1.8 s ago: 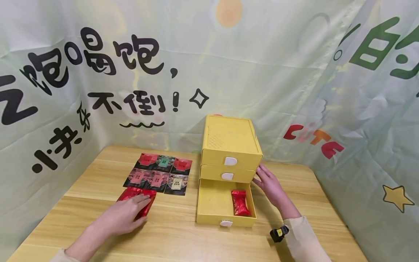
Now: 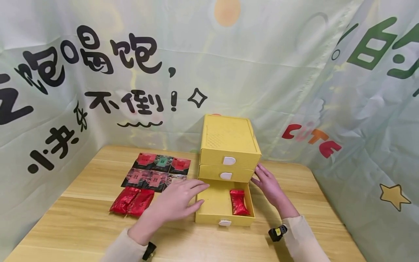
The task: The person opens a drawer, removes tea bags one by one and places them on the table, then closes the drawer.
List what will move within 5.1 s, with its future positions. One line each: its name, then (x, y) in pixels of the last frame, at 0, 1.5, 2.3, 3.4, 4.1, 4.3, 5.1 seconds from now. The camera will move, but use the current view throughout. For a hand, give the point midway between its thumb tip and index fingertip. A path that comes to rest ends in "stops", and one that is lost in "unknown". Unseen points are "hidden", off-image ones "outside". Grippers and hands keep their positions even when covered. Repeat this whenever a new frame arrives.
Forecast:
red foil tea bag: (239, 202) (242, 207) (241, 205) (238, 196) (228, 190) (225, 188) (195, 181)
left hand: (210, 195) (246, 210) (241, 209) (241, 199) (232, 191) (228, 188) (195, 184)

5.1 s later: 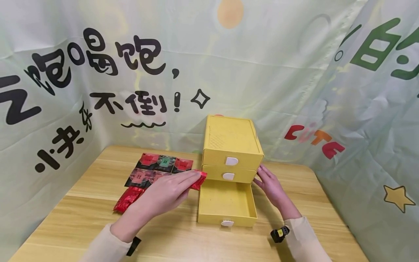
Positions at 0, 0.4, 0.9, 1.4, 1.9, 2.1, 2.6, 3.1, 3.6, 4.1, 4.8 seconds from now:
red foil tea bag: (198, 180) (185, 182) (173, 192) (167, 201) (164, 202) (164, 202) (163, 203) stops
left hand: (197, 183) (184, 185) (172, 193) (167, 201) (167, 202) (167, 204) (166, 212) (169, 213) (193, 213) (221, 219) (240, 231)

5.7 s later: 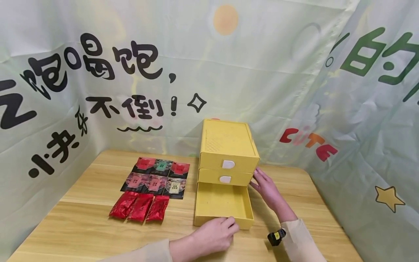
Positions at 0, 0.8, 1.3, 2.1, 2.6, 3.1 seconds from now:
yellow plastic drawer with white handle: (223, 208) (223, 203) (223, 199) (222, 192) (221, 190) (221, 189)
left hand: (231, 237) (230, 225) (228, 217) (225, 203) (227, 199) (227, 199)

